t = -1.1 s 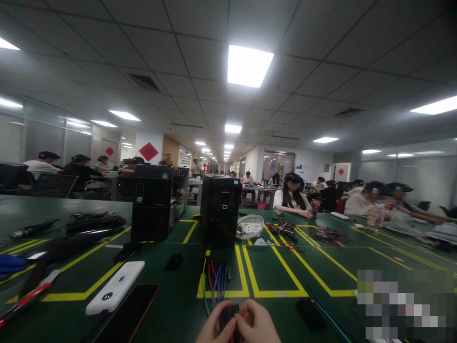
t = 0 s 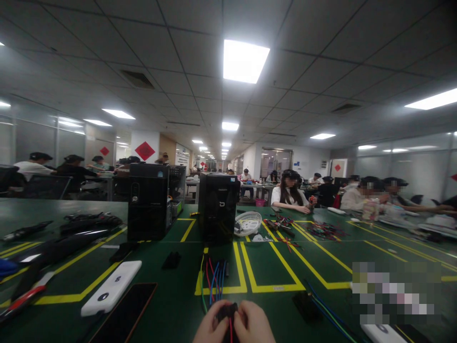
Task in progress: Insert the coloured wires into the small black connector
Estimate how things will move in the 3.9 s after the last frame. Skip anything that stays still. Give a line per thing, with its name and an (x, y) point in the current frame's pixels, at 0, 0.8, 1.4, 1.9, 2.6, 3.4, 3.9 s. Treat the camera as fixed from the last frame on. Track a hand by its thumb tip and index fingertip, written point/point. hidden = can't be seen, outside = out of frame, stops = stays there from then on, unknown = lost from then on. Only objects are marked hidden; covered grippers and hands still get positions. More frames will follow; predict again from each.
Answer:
red wire: hidden (244, 306) (245, 304) (282, 296) (292, 309) stops
right hand: (240, 314)/(241, 322) (244, 302)/(248, 315) (247, 300)/(251, 313) (290, 304)/(277, 288) (235, 322)/(232, 322) stops

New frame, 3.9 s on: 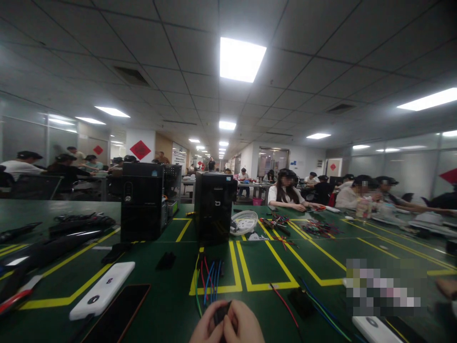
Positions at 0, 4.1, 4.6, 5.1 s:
left hand: (228, 318)/(228, 303) (223, 314)/(225, 300) (220, 312)/(221, 298) (220, 310)/(219, 298)
right hand: (231, 318)/(228, 324) (234, 303)/(235, 316) (238, 321)/(235, 321) (236, 320)/(231, 325)

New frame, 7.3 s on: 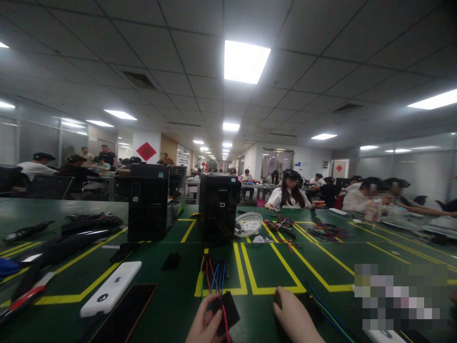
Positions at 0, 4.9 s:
blue wire: (277, 297) (281, 321)

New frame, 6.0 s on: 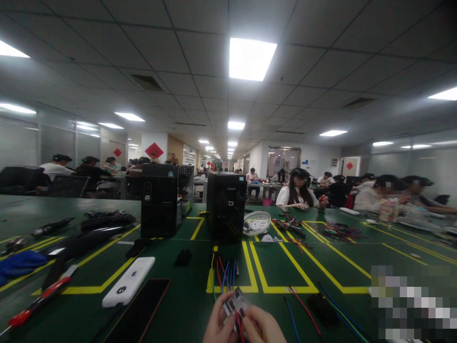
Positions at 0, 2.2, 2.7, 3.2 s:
black connector: (236, 305) (240, 318) (240, 319) (239, 322)
right hand: (240, 315)/(243, 329) (251, 323)/(251, 333) (252, 321)/(250, 331) (252, 308)/(253, 320)

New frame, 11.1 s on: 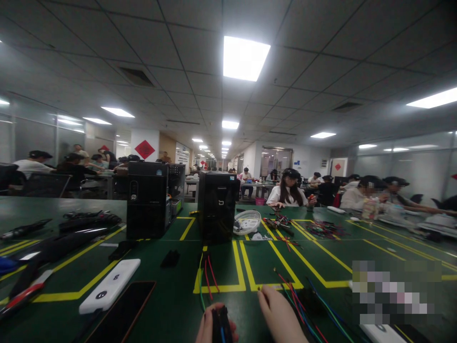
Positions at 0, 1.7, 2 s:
blue wire: (260, 291) (274, 324) (274, 324)

